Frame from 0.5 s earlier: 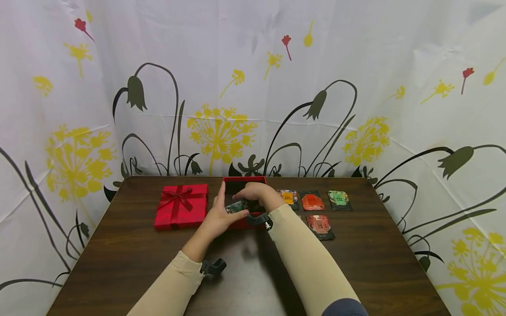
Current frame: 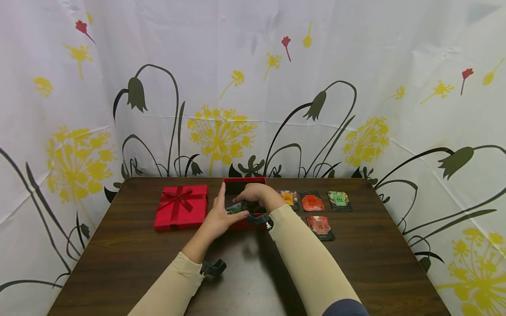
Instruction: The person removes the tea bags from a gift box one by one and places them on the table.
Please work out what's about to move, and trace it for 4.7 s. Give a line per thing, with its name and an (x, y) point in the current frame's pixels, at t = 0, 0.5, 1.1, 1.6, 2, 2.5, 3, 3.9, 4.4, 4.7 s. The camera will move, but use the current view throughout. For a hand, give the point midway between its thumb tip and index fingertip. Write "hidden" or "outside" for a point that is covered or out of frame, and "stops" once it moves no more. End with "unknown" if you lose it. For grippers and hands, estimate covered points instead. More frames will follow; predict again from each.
teal tea bag packet: (236, 208) (236, 209) (234, 205) (234, 203) (234, 202) (238, 191) (266, 189) (330, 212) (352, 226) (351, 229)
right hand: (227, 202) (227, 205) (226, 207) (224, 202) (222, 202) (227, 187) (255, 183) (321, 203) (344, 217) (344, 221)

